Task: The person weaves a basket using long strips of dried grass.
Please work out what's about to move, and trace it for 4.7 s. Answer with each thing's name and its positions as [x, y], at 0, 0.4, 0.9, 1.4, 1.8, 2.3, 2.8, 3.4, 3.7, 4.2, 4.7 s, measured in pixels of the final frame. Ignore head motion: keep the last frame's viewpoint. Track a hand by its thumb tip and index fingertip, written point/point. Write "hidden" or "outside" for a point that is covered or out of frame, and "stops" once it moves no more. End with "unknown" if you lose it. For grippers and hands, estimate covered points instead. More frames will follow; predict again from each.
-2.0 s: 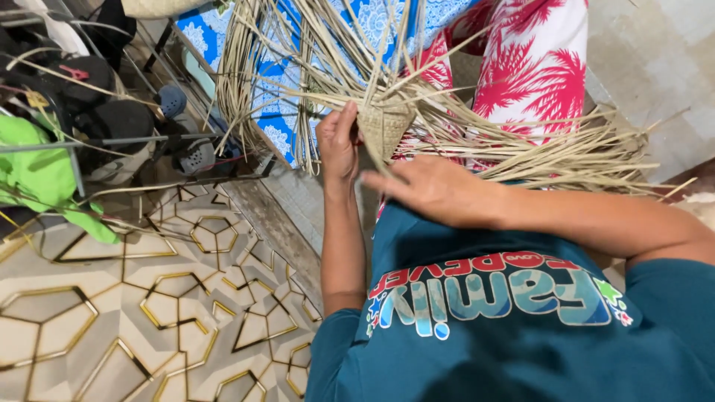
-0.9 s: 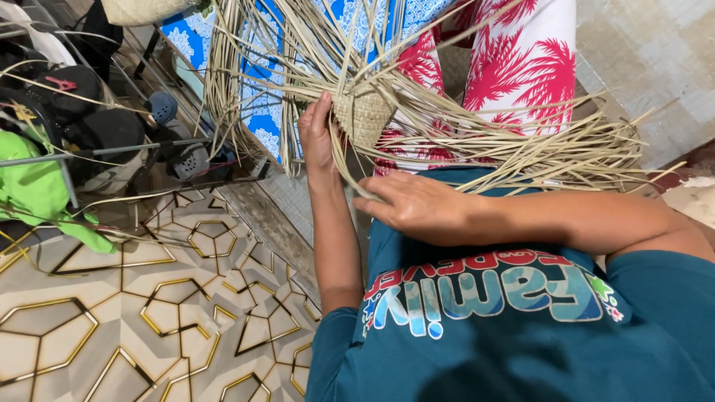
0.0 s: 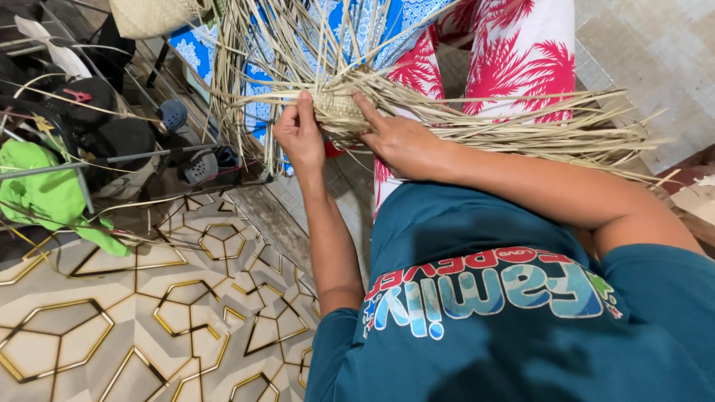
partly woven grass basket with long loose strands: [341, 106] [337, 108] [341, 106] [335, 104] [338, 103] [336, 111] [349, 102] [349, 115] [350, 112] [358, 102] [359, 105]
left hand: [305, 98]/[316, 118] [300, 101]/[315, 116] [305, 102]/[311, 110] [293, 98]/[303, 105] [304, 100]/[311, 118] [307, 106]/[316, 122] [318, 103]/[326, 121] [341, 104]/[337, 104] [337, 105]/[335, 101] [347, 105]/[337, 101] [352, 107]/[336, 102]
right hand: [382, 147]/[367, 139] [372, 151]/[361, 141] [369, 151]/[358, 139] [450, 200]/[436, 186] [446, 78]/[438, 57] [334, 85]/[330, 75] [351, 135]/[341, 126] [344, 93]/[343, 88] [344, 64]/[350, 72] [368, 129]/[366, 125] [388, 73]/[391, 49]

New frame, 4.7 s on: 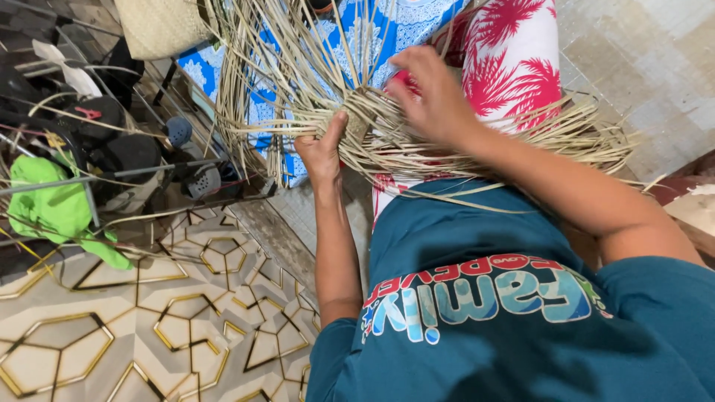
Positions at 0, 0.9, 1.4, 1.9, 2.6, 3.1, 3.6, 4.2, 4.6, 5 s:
partly woven grass basket with long loose strands: [360, 116] [374, 130] [346, 125] [349, 129] [343, 126] stops
left hand: [353, 118]/[338, 113] [380, 97]/[367, 90] [345, 81]/[325, 99] [352, 90]/[343, 105] [333, 86]/[334, 91] [326, 85]/[327, 90] stops
right hand: [387, 85]/[389, 62] [367, 182]/[383, 94] [367, 171]/[378, 106] [376, 168]/[379, 112] [373, 173]/[370, 118] [375, 174]/[368, 124] [375, 177]/[369, 127] [376, 177]/[370, 129] [378, 176]/[371, 129] [371, 179]/[370, 121]

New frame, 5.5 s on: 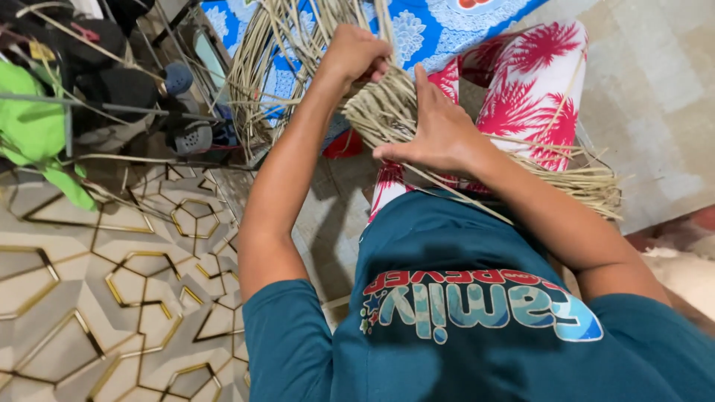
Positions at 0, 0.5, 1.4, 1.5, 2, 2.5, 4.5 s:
partly woven grass basket with long loose strands: [378, 98] [378, 97] [353, 42] [350, 42] [346, 47] [357, 35] outside
left hand: [392, 50]/[389, 61] [396, 51]/[396, 58] [316, 127]/[327, 105] [310, 113]/[327, 85] [304, 62]/[334, 84] [326, 136]/[341, 131] [478, 5]/outside
right hand: [371, 154]/[418, 62] [393, 179]/[421, 84] [418, 91]/[465, 119] [411, 95]/[447, 119] [404, 108]/[413, 119] [419, 94]/[422, 116] outside/[685, 143]

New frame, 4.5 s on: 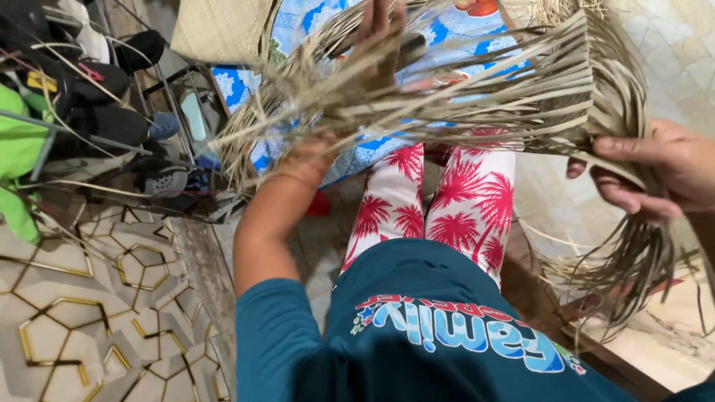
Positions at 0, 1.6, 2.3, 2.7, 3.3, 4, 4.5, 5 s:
partly woven grass basket with long loose strands: [570, 84] [376, 135] [367, 145] [371, 152] [379, 147] stops
single dried grass strip: hidden [348, 234] [348, 234] [348, 234] [348, 234] [348, 234] [357, 233] [365, 234]
right hand: [599, 145]/[574, 178] [408, 199]/[411, 215] [398, 207]/[399, 226] [385, 218]/[389, 235] [547, 334]/[541, 323] [574, 226]/[582, 218] [570, 218]/[578, 211] unknown

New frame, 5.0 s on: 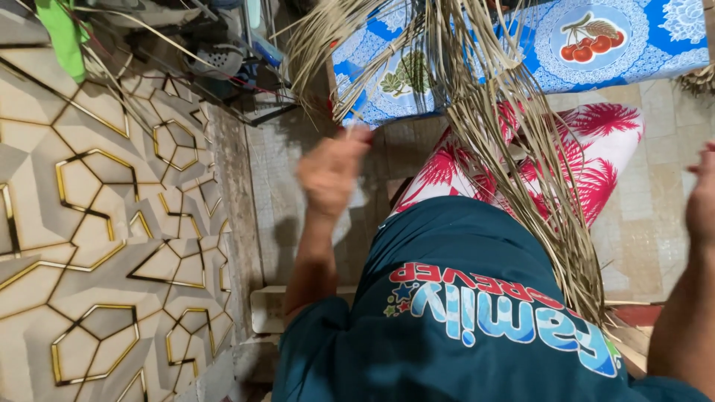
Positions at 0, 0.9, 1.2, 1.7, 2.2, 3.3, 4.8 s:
single dried grass strip: [445, 168] [557, 173] [691, 203] [643, 218] [570, 208] [577, 153] [586, 158]
left hand: [354, 144]/[361, 138] [355, 120]/[357, 114] [412, 153]/[413, 130] [500, 203]/[506, 211] [520, 196]/[529, 196] [433, 88]/[452, 84] [482, 164]/[489, 163]

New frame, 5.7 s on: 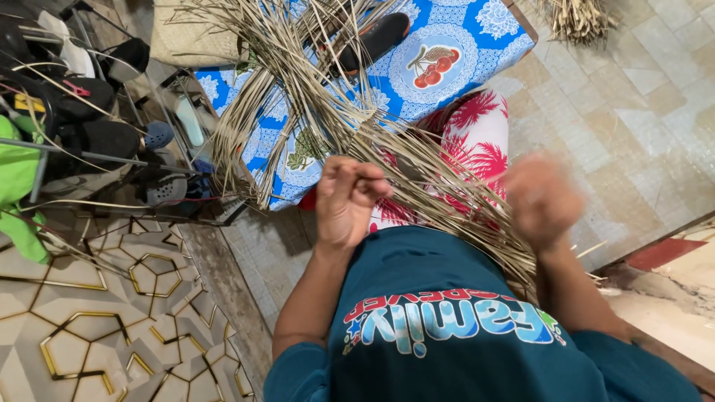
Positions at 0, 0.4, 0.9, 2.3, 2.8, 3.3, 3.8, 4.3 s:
single dried grass strip: [436, 192] [447, 208] [500, 161] [473, 120] [390, 140] [347, 144] [361, 133] [359, 131]
left hand: [349, 170]/[354, 171] [437, 199]/[437, 204] [448, 217]/[449, 221] [432, 197]/[434, 194] [393, 154]/[394, 145] [323, 151]/[335, 157] [353, 144]/[353, 133] [353, 135]/[355, 135]
right hand: [520, 179]/[522, 174] [470, 183]/[428, 170] [546, 122]/[515, 118] [526, 86]/[557, 49] [406, 164]/[403, 147] [377, 122]/[377, 125] [365, 126]/[365, 126] [362, 124]/[365, 127]

